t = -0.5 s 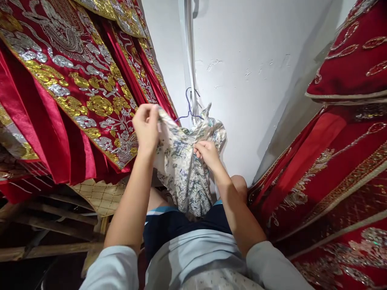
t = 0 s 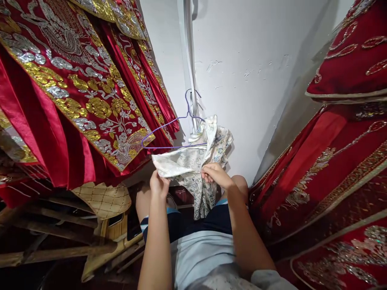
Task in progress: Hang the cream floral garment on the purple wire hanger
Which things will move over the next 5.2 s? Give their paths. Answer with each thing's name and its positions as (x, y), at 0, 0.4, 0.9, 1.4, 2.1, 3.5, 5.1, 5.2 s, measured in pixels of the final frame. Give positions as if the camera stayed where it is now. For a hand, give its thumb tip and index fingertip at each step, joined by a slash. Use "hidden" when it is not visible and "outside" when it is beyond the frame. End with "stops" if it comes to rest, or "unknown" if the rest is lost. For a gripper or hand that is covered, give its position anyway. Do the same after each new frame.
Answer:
cream floral garment: (200, 164) (205, 193) (216, 196) (189, 181) (193, 178) (202, 166) (207, 163) (207, 159)
purple wire hanger: (186, 130) (197, 129) (197, 129) (197, 129) (202, 130) (193, 123) (212, 127) (213, 119)
left hand: (161, 167)/(163, 168) (205, 172)/(207, 175) (202, 199)/(190, 211) (155, 184)/(156, 187) (165, 139)/(168, 138) (173, 126)/(172, 131) unknown
right hand: (202, 172)/(203, 179) (199, 168)/(195, 174) (226, 193)/(218, 188) (199, 147)/(197, 142) (206, 155)/(210, 154) (225, 146)/(219, 150) (267, 136)/(262, 143) (265, 131)/(260, 138)

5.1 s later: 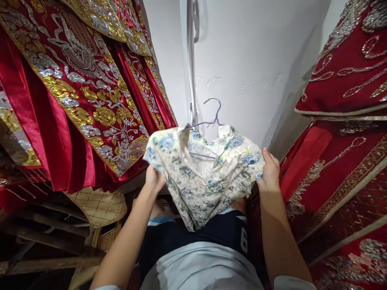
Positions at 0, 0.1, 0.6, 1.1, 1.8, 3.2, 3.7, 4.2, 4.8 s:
cream floral garment: (204, 171) (205, 167) (195, 171) (188, 176) (191, 171) (192, 168) (208, 170) (204, 200) (210, 204)
purple wire hanger: (210, 135) (211, 128) (191, 135) (193, 137) (194, 138) (191, 137) (189, 140) stops
right hand: (261, 146)/(257, 152) (260, 142)/(255, 148) (246, 138)/(241, 142) (248, 172)/(244, 173) (196, 190)/(198, 197) (198, 171)/(201, 177) (216, 185)/(220, 189) (208, 169)/(200, 179) (216, 192)/(211, 185)

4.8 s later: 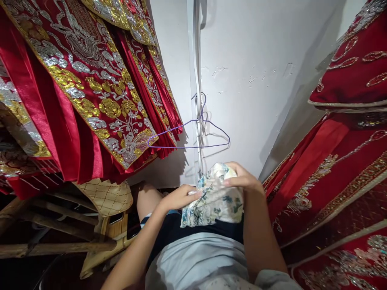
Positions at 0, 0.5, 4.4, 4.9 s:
cream floral garment: (215, 197) (192, 181) (186, 169) (187, 170)
left hand: (200, 194)/(193, 203) (166, 173)/(160, 181) unknown
right hand: (221, 185)/(216, 179) (211, 145)/(209, 143) (205, 180)/(209, 184) (203, 187)/(207, 193)

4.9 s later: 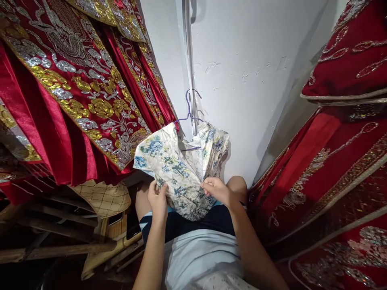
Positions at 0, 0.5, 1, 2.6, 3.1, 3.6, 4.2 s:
cream floral garment: (183, 169) (193, 160) (190, 161) (212, 179) (207, 193) (218, 195) (187, 173)
purple wire hanger: (190, 129) (191, 129) (192, 119) (192, 131) stops
left hand: (168, 183)/(162, 180) (198, 188)/(199, 189) (199, 187)/(199, 189) (213, 173)/(214, 178) (201, 168)/(205, 160) (180, 200)/(177, 202) (154, 153)/(156, 160)
right hand: (200, 185)/(204, 191) (196, 182)/(199, 186) (194, 126)/(195, 131) (203, 171)/(203, 176) unknown

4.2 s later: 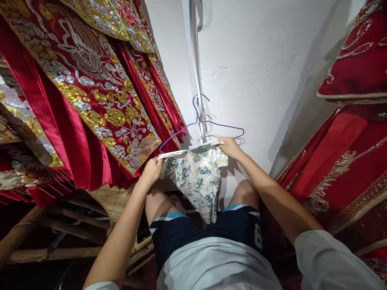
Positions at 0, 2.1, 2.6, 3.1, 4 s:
cream floral garment: (197, 177) (213, 160) (169, 204) (205, 166) (198, 169)
purple wire hanger: (201, 134) (191, 124) (165, 169) (217, 121) (204, 130)
left hand: (163, 158)/(165, 164) (182, 136)/(180, 140) unknown
right hand: (220, 146)/(217, 146) (259, 108)/(246, 107) (217, 158)/(212, 159) (260, 144)/(255, 147) (243, 163)/(242, 169)

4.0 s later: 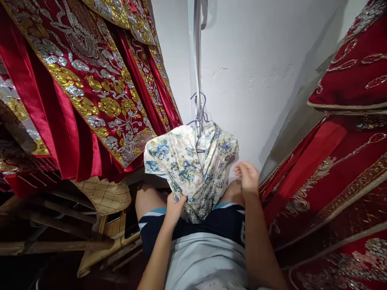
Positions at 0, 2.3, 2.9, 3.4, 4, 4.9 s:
cream floral garment: (192, 167) (204, 162) (210, 177) (203, 192) (194, 206) (201, 176)
purple wire hanger: (200, 129) (198, 129) (189, 134) (203, 129) stops
left hand: (185, 196)/(185, 196) (166, 162)/(166, 165) (180, 170)/(180, 174) (204, 178)/(202, 162) (192, 203)/(191, 190) (166, 162)/(166, 162)
right hand: (235, 164)/(234, 169) (206, 171)/(209, 175) (217, 189)/(220, 192) (212, 166)/(200, 173) (193, 204)/(188, 198) (227, 144)/(234, 150)

